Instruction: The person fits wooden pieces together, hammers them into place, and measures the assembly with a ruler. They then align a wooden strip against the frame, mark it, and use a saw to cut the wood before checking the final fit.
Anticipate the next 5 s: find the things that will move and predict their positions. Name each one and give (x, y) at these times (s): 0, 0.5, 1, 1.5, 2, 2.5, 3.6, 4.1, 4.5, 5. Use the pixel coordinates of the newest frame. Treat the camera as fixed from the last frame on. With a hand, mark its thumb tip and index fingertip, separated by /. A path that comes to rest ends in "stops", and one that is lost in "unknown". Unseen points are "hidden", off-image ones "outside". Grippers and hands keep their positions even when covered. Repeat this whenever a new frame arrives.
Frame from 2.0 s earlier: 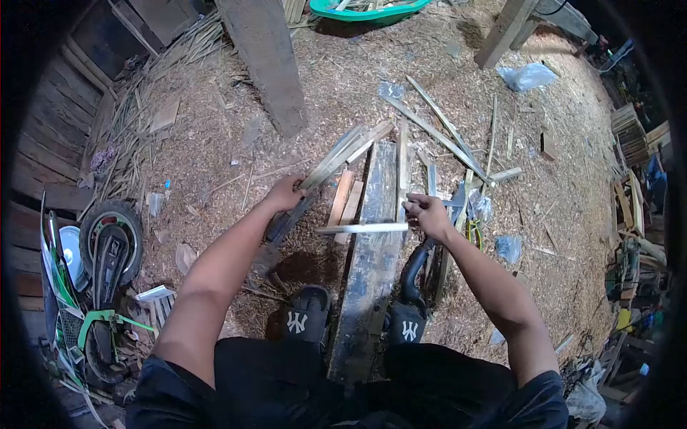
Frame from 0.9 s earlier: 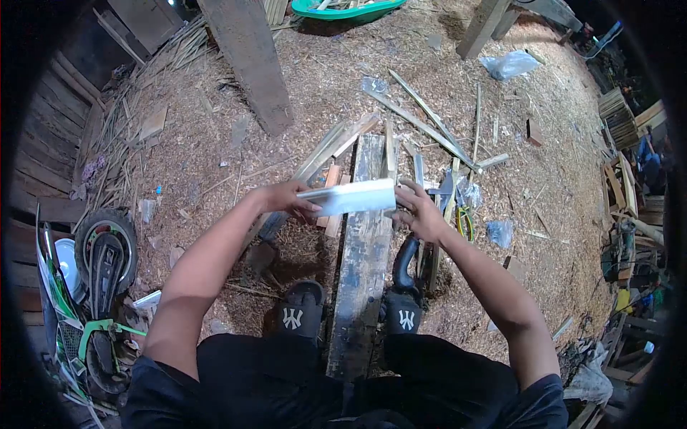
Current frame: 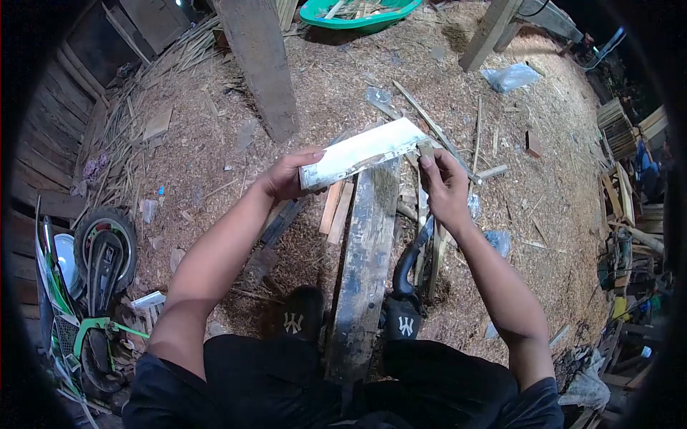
white painted wooden board: (361, 153) (361, 152) (361, 151) (354, 131) (346, 135) (348, 154) (362, 218) (386, 197) (382, 189) (372, 184)
hammer with wooden handle: (437, 255) (437, 255) (437, 255) (437, 255) (437, 255) (453, 232) (464, 213) (587, 170) (503, 172) (484, 162)
wooden strip with pointed end: (426, 153) (427, 151) (426, 152) (409, 113) (376, 131) (348, 106) (343, 168) hidden hidden hidden
left hand: (323, 154)/(341, 155) (324, 150)/(342, 152) (323, 149)/(340, 150) (330, 152)/(336, 136) (328, 158)/(325, 143) (326, 180)/(324, 163) (349, 249)/(348, 230) (375, 230)/(378, 209) (378, 218)/(381, 207) (362, 208)/(371, 206)
right hand: (424, 158)/(419, 161) (423, 154)/(419, 158) (424, 156)/(420, 155) (439, 163)/(438, 148) (439, 235)/(446, 236) (432, 241)/(434, 239) (413, 244)/(411, 239) (457, 225)/(456, 211) (488, 231)/(492, 203) (495, 229)/(495, 191)

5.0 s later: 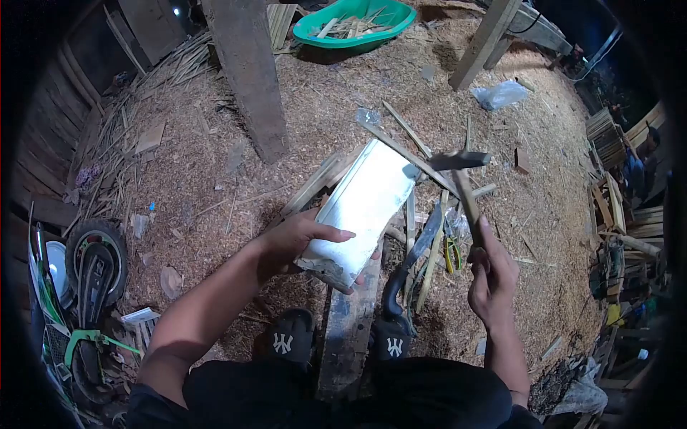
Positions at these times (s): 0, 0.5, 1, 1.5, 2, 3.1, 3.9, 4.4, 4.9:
white painted wooden board: (360, 212) (361, 213) (367, 215) (366, 208) (340, 198) (331, 224) (334, 229) (336, 229) (331, 226)
hammer with wooden handle: (468, 202) (458, 200) (489, 202) (481, 202) (498, 195) (366, 243) (348, 240) (329, 245) (307, 243)
wooden strip with pointed end: hidden hidden hidden hidden (397, 183) (379, 259) (394, 263) (394, 264) (407, 259)
left hand: (349, 237)/(359, 233) (353, 235)/(363, 229) (354, 237)/(365, 230) (350, 225)/(361, 218) (305, 199)/(337, 206) (320, 237)/(325, 215) (322, 254)/(330, 229) (327, 253)/(338, 223) (323, 249)/(332, 222)
right hand: (481, 254)/(482, 218) (477, 255)/(471, 219) (483, 255)/(483, 221) (467, 252)/(470, 219) (424, 215)/(434, 210) (387, 276)/(391, 268) (397, 272)/(397, 268) (398, 272)/(401, 269) (409, 270)/(412, 264)

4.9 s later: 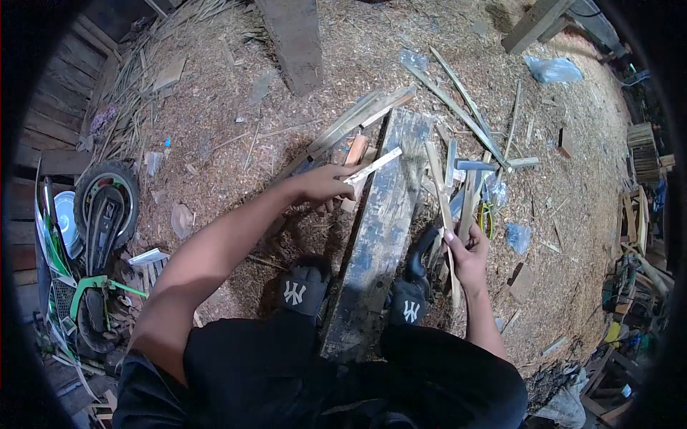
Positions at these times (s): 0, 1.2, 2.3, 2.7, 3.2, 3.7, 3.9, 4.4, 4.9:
white painted wooden board: (368, 168) (363, 175) (365, 154) stops
hammer with wooden handle: (468, 202) (443, 200) (419, 207) (412, 206) (433, 225) (440, 219) (438, 216) (427, 212) (426, 214)
wooden strip with pointed end: (445, 220) (431, 224) (402, 225) (393, 233) (390, 183) (382, 192) (382, 195) (375, 200) (375, 200)
left hand: (353, 194)/(366, 164) (342, 198)/(354, 177) (391, 194)/(386, 197) (405, 212)/(391, 208) (382, 192)/(383, 185) (376, 199)/(387, 188) (374, 198)/(383, 193) stops
right hand: (446, 232)/(450, 226) (433, 232)/(437, 217) (403, 222)/(397, 220) (394, 225)/(392, 218) (421, 235)/(416, 233) (434, 238)/(429, 230) (436, 239)/(440, 222) (428, 232)/(432, 214) (426, 230)/(428, 213)

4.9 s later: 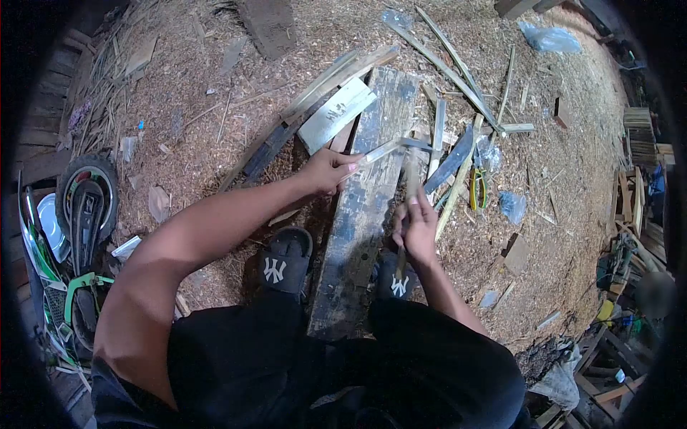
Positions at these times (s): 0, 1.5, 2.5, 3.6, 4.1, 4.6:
hammer with wooden handle: (412, 179) (419, 179) (408, 174) (462, 200) (449, 225) (449, 225)
wooden strip with pointed end: (355, 165) (353, 162) (351, 158) (364, 118) (339, 98) (331, 80)
left hand: (356, 167)/(364, 158) (352, 165)/(361, 155) (348, 162)/(354, 152) (348, 131)/(357, 120) (319, 120)/(316, 98) (315, 91)/(312, 70)
right hand: (413, 197)/(415, 178) (415, 194)/(419, 175) (415, 189)/(419, 170) (457, 212)/(461, 202) (490, 197)/(489, 189) (410, 172)/(408, 173)

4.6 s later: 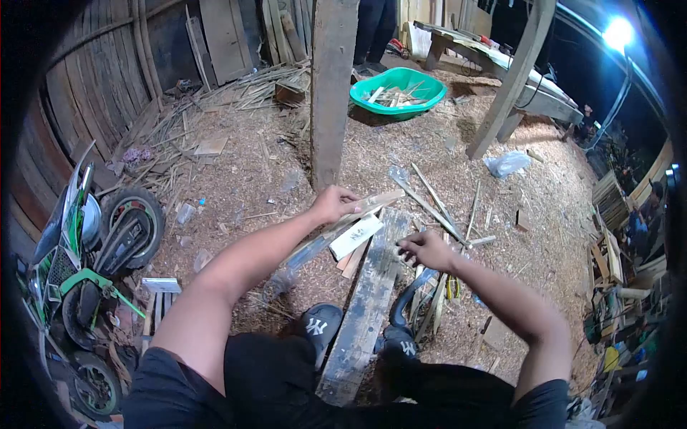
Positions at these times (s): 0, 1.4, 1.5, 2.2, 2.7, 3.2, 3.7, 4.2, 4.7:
white painted wooden board: (356, 236) (365, 229) (370, 233) (374, 244) stops
wooden strip with pointed end: (365, 206) (397, 272) (405, 279) (409, 284) (397, 286) (399, 286) (395, 287) (386, 286) (376, 286)
left hand: (357, 210)/(356, 199) (365, 232)/(363, 226) (368, 238)/(365, 232) (369, 249)/(371, 243) (366, 249)/(369, 243) (366, 249)/(370, 243) (366, 248)/(370, 242) (364, 247)/(370, 242) (370, 249)/(372, 241)

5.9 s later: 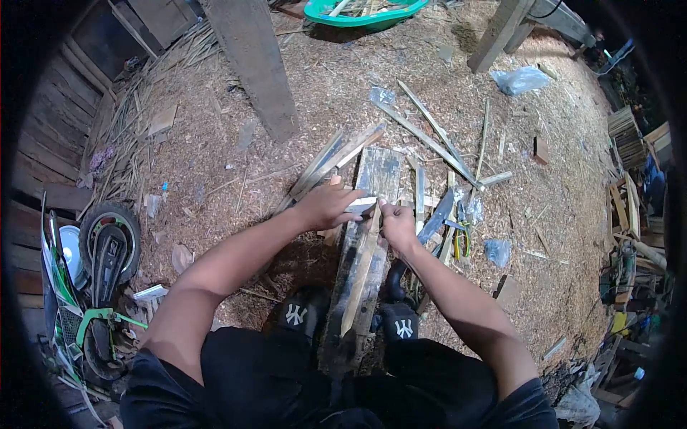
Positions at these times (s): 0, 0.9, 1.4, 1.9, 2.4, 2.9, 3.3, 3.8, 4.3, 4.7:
left hand: (357, 215)/(365, 195) (353, 219)/(378, 230) (356, 220)/(378, 226) (352, 220)/(377, 237) (369, 231)/(351, 228) (379, 229)/(366, 231) (375, 226)/(360, 231) stops
right hand: (383, 200)/(371, 219) (385, 200)/(375, 213) (382, 199)/(373, 212) (385, 203)/(377, 217) (382, 204)/(378, 215) (384, 200)/(376, 213) (383, 199)/(375, 213) (404, 193)/(387, 216) (445, 246)/(452, 252) (441, 261)/(448, 262)

